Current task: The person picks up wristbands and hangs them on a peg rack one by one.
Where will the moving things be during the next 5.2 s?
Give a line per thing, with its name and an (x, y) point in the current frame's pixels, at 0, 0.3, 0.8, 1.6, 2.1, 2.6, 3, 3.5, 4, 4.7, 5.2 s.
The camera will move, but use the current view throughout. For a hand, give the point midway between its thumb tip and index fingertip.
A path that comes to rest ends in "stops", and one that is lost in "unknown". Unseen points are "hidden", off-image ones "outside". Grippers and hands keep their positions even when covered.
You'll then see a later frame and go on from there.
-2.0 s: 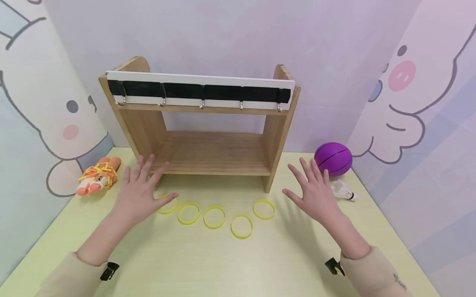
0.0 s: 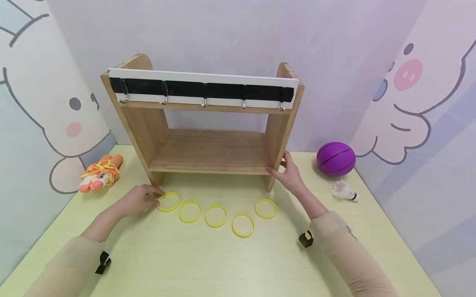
yellow wristband: (168, 201) (169, 205) (169, 208) (162, 209) (164, 205) (162, 191) (155, 173) (139, 143) (127, 110) (129, 113) (129, 113)
left hand: (158, 201) (159, 202) (159, 203) (160, 201) (159, 196) (152, 183) (140, 166) (119, 132) (102, 96) (108, 99) (124, 112)

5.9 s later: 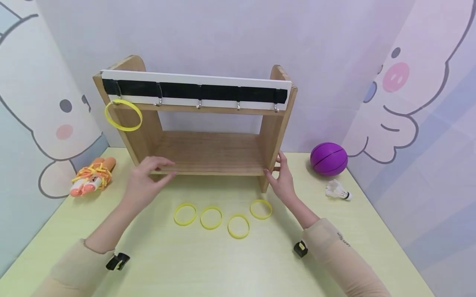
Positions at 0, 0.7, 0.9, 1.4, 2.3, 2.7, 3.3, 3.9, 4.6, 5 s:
yellow wristband: (185, 214) (185, 214) (185, 214) (185, 214) (186, 215) (186, 214) (188, 196) (187, 172) (166, 129) (159, 113)
left hand: (171, 171) (181, 202) (183, 204) (184, 209) (186, 208) (186, 207) (184, 189) (176, 164) (145, 119) (137, 103)

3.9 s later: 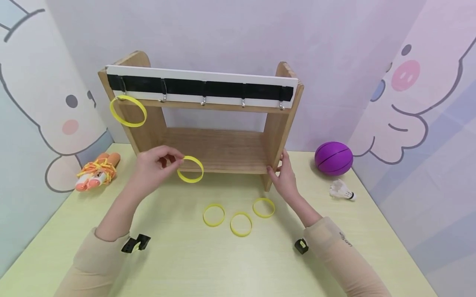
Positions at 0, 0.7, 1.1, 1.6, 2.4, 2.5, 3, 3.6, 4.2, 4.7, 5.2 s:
yellow wristband: (190, 169) (170, 126) (164, 110) (167, 112) stops
left hand: (180, 161) (150, 115) (141, 99) (146, 105) (165, 129) (172, 136) (201, 168) (208, 202) (205, 218) (207, 214) (208, 213)

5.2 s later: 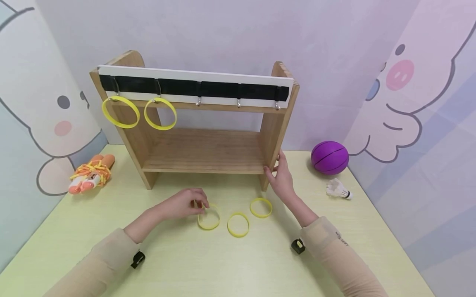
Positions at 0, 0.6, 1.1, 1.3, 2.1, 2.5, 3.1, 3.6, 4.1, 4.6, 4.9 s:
yellow wristband: (209, 217) (212, 218) (210, 213) (210, 208) (208, 179) (205, 145) (202, 112) (202, 115) stops
left hand: (205, 214) (210, 214) (211, 211) (211, 205) (201, 173) (194, 138) (186, 99) (191, 103) (188, 109) (196, 133) (207, 150)

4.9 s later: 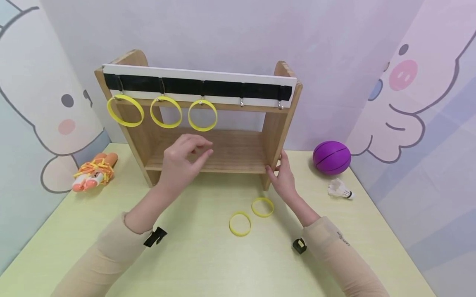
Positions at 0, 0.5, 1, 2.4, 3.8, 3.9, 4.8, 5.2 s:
yellow wristband: (240, 224) (240, 224) (240, 224) (240, 224) (231, 222) (230, 221) (236, 206) (238, 192)
left hand: (210, 149) (225, 175) (234, 194) (237, 219) (234, 214) (234, 213) (237, 196) (236, 183)

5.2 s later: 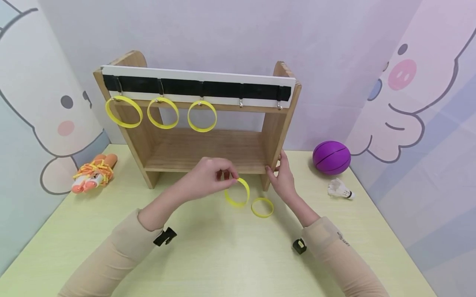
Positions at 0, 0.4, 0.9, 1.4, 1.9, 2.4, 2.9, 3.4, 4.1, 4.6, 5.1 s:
yellow wristband: (237, 192) (243, 169) (245, 138) (243, 114) (243, 117) stops
left hand: (236, 183) (235, 162) (230, 131) (226, 113) (227, 115) (226, 120) (228, 145) (238, 177) (250, 206) (251, 212) (253, 213)

